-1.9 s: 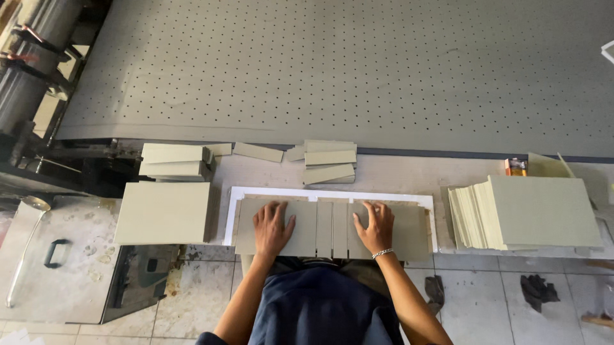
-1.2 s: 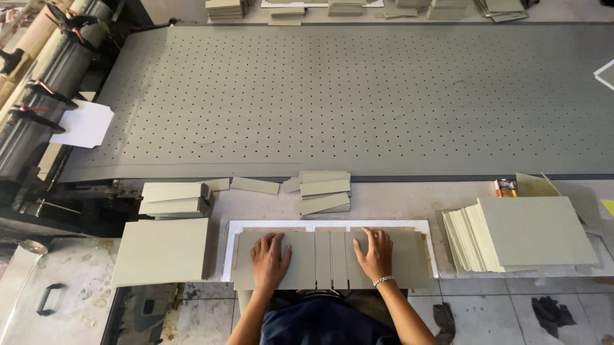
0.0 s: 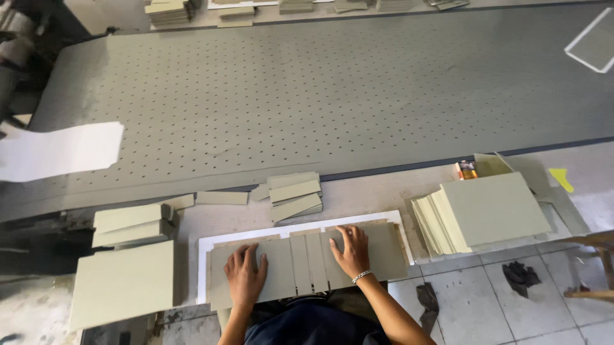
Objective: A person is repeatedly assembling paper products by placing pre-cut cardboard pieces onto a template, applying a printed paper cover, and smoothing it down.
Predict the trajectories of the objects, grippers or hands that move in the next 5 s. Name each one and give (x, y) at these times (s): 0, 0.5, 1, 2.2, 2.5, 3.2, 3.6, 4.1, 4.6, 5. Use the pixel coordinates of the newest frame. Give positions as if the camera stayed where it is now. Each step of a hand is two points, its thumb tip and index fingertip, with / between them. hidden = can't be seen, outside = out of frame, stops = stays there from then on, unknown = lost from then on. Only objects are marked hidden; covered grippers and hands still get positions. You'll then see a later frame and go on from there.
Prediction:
right hand: (332, 239)/(336, 227) (334, 240)/(340, 224) (357, 207)/(352, 201) (328, 239)/(329, 227) (333, 249)/(339, 228) (334, 246)/(340, 224) (336, 246)/(341, 225) (335, 247)/(340, 226) (334, 247)/(340, 225) (338, 239)/(350, 215)

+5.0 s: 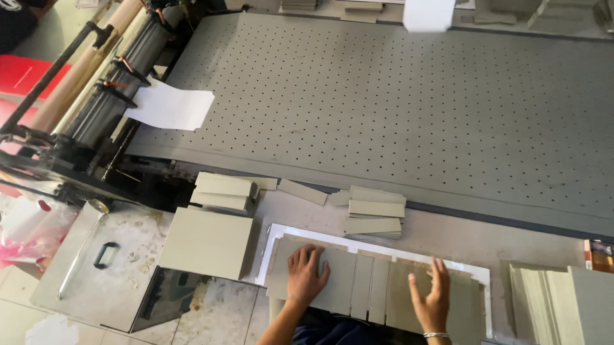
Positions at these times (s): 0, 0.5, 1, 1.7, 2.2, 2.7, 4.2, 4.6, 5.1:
red cover sheet with white back: (171, 106) (171, 106) (171, 106) (178, 138) (312, 189) (477, 226) (387, 293) (382, 292) (374, 293)
left hand: (325, 263)/(321, 250) (322, 261)/(317, 248) (322, 264)/(315, 249) (317, 264)/(307, 244) (306, 194)/(279, 169) (291, 220)/(283, 207) (274, 250)/(280, 240) stops
right hand: (411, 276)/(433, 257) (338, 185)/(340, 172) (250, 159)/(244, 138) (263, 142)/(253, 135) (343, 138)/(313, 144) outside (481, 294)/(481, 288) stops

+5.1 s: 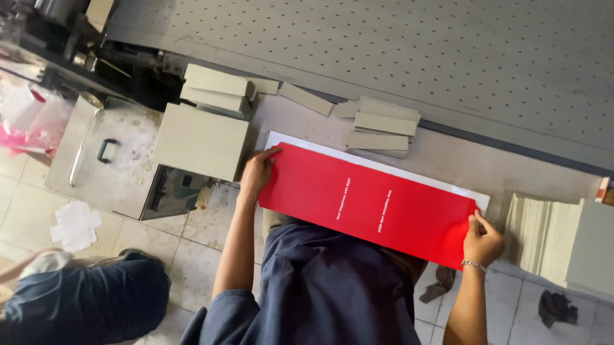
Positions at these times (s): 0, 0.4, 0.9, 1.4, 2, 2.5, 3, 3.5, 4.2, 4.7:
red cover sheet with white back: (366, 204) (366, 203) (365, 204) (368, 199) (368, 200) (376, 203) (370, 204) (376, 208) (406, 108) (561, 73)
left hand: (272, 160)/(281, 148) (274, 158)/(282, 145) (270, 161)/(282, 146) (290, 160)/(296, 145) (401, 219)/(408, 195) (303, 160)/(291, 137) (319, 174)/(306, 150) (345, 219)/(366, 218) (279, 60)/(269, 46) (330, 125)/(324, 103)
right hand: (471, 217)/(478, 211) (473, 218)/(481, 211) (476, 216)/(480, 212) (361, 184)/(371, 166) (436, 195)/(468, 180) (326, 186)/(341, 164) (419, 207)/(439, 189) (384, 233)/(373, 212) (532, 129)/(549, 132) (464, 134)/(472, 128)

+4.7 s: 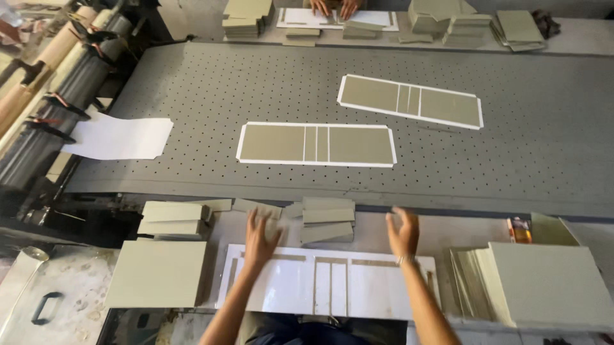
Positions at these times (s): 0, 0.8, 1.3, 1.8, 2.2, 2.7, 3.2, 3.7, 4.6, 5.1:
large grey cardboard panel: (551, 285) (536, 284) (545, 291) (400, 308) (392, 301) (389, 297) (389, 293) (394, 300) (389, 299) (388, 301)
large grey cardboard panel: (157, 274) (157, 274) (157, 274) (157, 274) (157, 274) (157, 274) (152, 276) (212, 288) (271, 290) (269, 293)
left hand: (280, 231)/(271, 214) (285, 296)/(277, 273) (288, 288)/(276, 264) (286, 293)/(276, 269) (287, 293)/(274, 269) (284, 294)/(268, 267) (154, 319)/(165, 280) (205, 316)/(231, 293) (285, 327)/(295, 314) (316, 259)/(317, 238)
right hand: (389, 215)/(393, 209) (542, 323)/(580, 293) outside/(564, 314) (396, 339)/(384, 321) (386, 330)/(370, 313) (380, 329)/(363, 308) (369, 333)/(360, 306) (373, 337)/(364, 313) (363, 336)/(362, 308) (346, 238)/(344, 228)

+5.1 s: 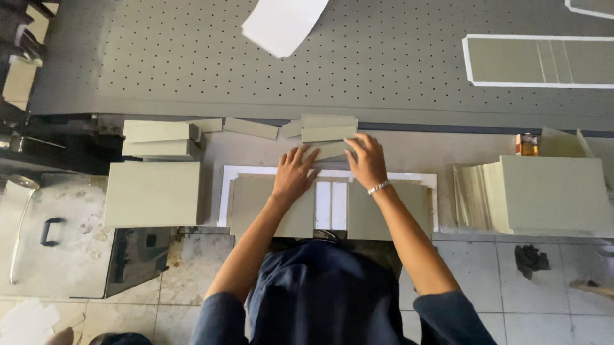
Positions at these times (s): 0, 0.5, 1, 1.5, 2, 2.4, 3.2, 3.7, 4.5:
narrow grey cardboard strip: (327, 150) (326, 152) (320, 202) (320, 204) (321, 203) (322, 205) (322, 207) (324, 213) (324, 213)
narrow grey cardboard strip: (328, 133) (324, 129) (350, 201) (339, 203) (337, 203) (337, 206) (337, 208) (340, 213) (340, 213)
left hand: (317, 173)/(318, 151) (306, 162)/(316, 145) (323, 233)/(324, 206) (331, 231)/(327, 202) (323, 226)/(328, 202) (322, 224)/(326, 202) (317, 203)/(325, 182) (285, 178)/(266, 156) (287, 177)/(262, 153)
right hand: (348, 152)/(346, 141) (341, 142)/(339, 129) (347, 222)/(354, 204) (332, 225)/(342, 208) (333, 221)/(339, 207) (335, 210)/(336, 188) (340, 199)/(353, 177) (353, 167)/(368, 149) (258, 100)/(263, 52)

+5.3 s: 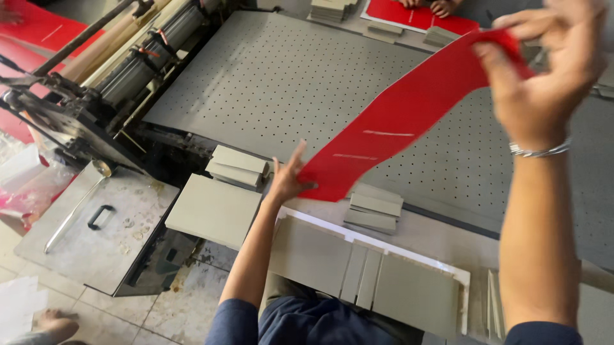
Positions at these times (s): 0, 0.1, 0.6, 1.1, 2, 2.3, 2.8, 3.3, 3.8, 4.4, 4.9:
red cover sheet with white back: (403, 120) (440, 117) (412, 214) (365, 271) (366, 271) (367, 270) (363, 271) (360, 272) (360, 273) (363, 275) (368, 270)
left hand: (316, 187)/(302, 143) (316, 192)/(310, 159) (265, 196)/(275, 196) (277, 225)/(284, 217) (274, 223)/(284, 214) (277, 224)/(285, 214) (278, 228)/(287, 216) (272, 231)/(285, 217) (273, 232)/(285, 218) (281, 234)/(287, 222) (296, 226)/(292, 208)
right hand: (476, 35)/outside (544, 29)/(577, 37) (549, 183)/(553, 184) (455, 299)/(456, 288) (456, 299)/(460, 285) (456, 299)/(460, 285) (455, 299)/(461, 288) (457, 301)/(461, 289) (457, 299)/(460, 288) (458, 302)/(461, 291) (307, 257)/(314, 233)

